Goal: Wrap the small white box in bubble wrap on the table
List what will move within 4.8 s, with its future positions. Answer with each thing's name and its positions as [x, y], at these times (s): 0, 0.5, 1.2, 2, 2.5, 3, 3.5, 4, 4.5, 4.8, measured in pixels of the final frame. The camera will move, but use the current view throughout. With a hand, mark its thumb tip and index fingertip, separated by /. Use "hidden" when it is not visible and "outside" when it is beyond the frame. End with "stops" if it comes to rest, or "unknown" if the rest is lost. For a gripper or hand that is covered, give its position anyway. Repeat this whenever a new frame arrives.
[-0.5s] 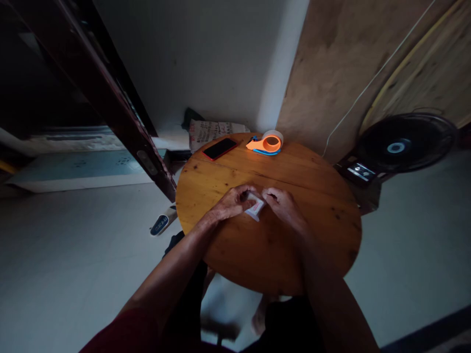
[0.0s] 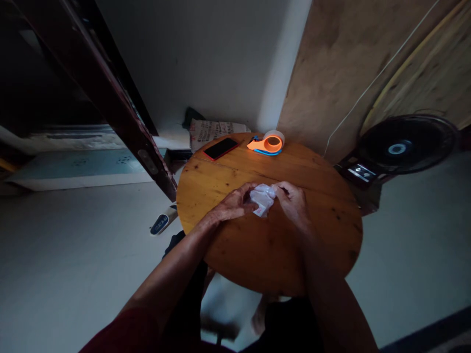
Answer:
left hand: [259, 208]/[262, 188] [261, 210]/[264, 189] [261, 207]/[263, 188] [261, 211]/[265, 194] [262, 211]/[266, 192] [261, 205]/[264, 198] [257, 198]/[260, 197] [257, 198]/[260, 196] [254, 198]/[258, 196] [253, 196]/[256, 192]
right hand: [275, 186]/[271, 190] [279, 184]/[275, 187] [274, 188]/[274, 183] [276, 186]/[271, 187] [278, 186]/[275, 190] [278, 186]/[273, 187] [273, 190]/[274, 196] [274, 189]/[277, 200] [272, 198]/[273, 211] [270, 197]/[265, 197]

